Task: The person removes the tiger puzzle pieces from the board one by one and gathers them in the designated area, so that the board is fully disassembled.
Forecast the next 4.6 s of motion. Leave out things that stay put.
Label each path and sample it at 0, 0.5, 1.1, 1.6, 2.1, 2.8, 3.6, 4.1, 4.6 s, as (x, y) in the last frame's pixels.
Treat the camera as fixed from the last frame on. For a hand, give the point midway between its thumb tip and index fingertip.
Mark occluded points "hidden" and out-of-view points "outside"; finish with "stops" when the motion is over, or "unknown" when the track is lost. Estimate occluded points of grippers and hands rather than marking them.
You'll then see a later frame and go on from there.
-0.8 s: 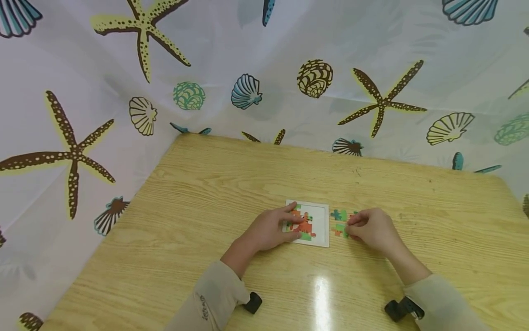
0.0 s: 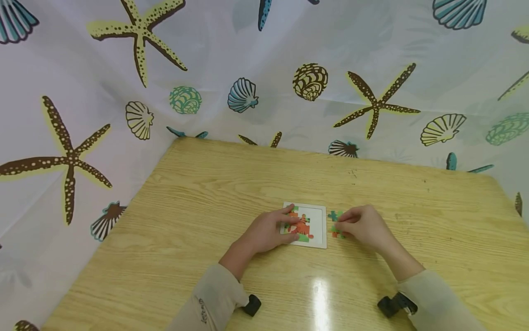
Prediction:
orange tiger-face puzzle piece: (303, 225) (303, 225) (303, 225) (303, 225) (304, 222) (307, 219) (321, 218) (330, 220) (342, 223)
right hand: (314, 219) (303, 217) (292, 211) (290, 212) (289, 209) (294, 209) (308, 212) (316, 213) (325, 216)

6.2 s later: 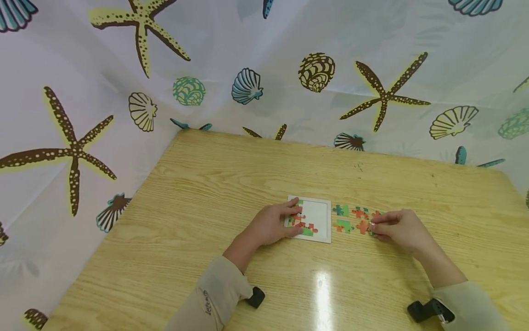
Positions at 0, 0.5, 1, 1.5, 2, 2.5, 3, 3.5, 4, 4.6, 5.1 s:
green and orange edge puzzle piece: (308, 230) (308, 230) (308, 230) (308, 230) (308, 230) (308, 230) (308, 230) (308, 230) (306, 229) (315, 228) (323, 232)
right hand: (346, 219) (345, 220) (345, 214) (331, 215) (315, 219) (304, 220) (300, 220) (299, 219) (295, 218) (303, 217) (308, 221)

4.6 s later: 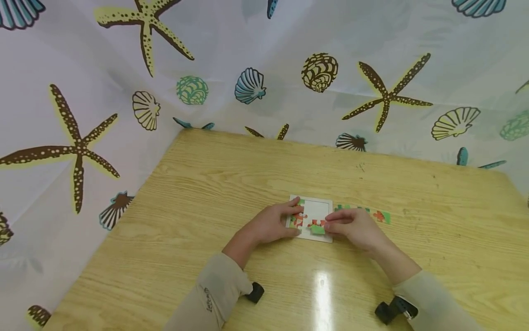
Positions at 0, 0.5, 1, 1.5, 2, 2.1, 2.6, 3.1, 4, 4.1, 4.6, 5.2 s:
green and orange edge puzzle piece: (317, 228) (325, 231) (336, 235) (346, 234) (359, 233) (362, 232) (373, 233) (383, 233) (393, 235) stops
right hand: (305, 217) (310, 221) (321, 224) (329, 223) (341, 221) (343, 221) (352, 221) (362, 221) (370, 224) stops

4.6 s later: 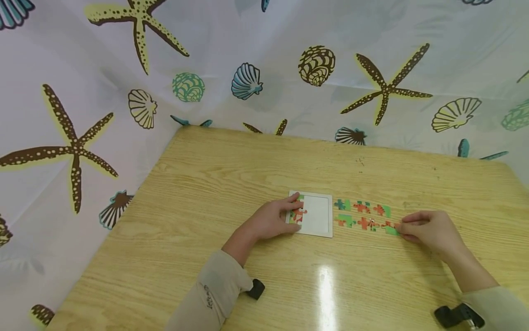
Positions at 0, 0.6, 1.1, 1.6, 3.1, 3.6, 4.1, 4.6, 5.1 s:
left hand: (284, 210) (286, 210) (285, 210) (281, 205) (281, 205) (282, 206) (280, 204) (281, 199) (280, 196)
right hand: (370, 218) (370, 215) (356, 215) (341, 217) (300, 206) (292, 200) (286, 199) stops

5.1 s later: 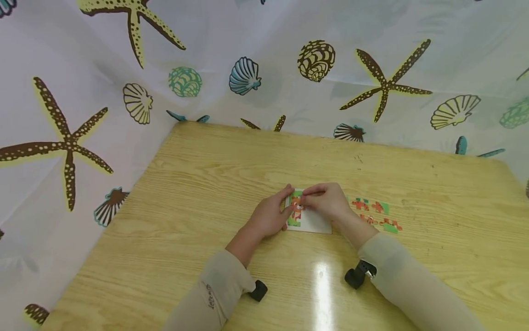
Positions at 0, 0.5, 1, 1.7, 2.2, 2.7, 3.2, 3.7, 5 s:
orange and green corner puzzle piece: (296, 197) (298, 197) (303, 197) (311, 201) (318, 205) (327, 215) (332, 220) (337, 223) (343, 232)
right hand: (284, 193) (285, 191) (288, 190) (295, 193) (301, 197) (312, 206) (317, 211) (320, 214) (323, 224)

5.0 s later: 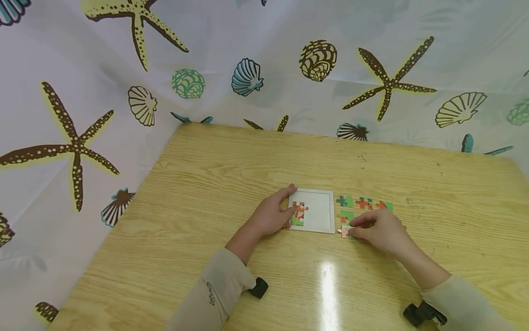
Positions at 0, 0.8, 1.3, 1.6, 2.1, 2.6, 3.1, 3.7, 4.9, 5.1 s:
right hand: (326, 223) (323, 217) (311, 212) (303, 214) (296, 207) (292, 204) stops

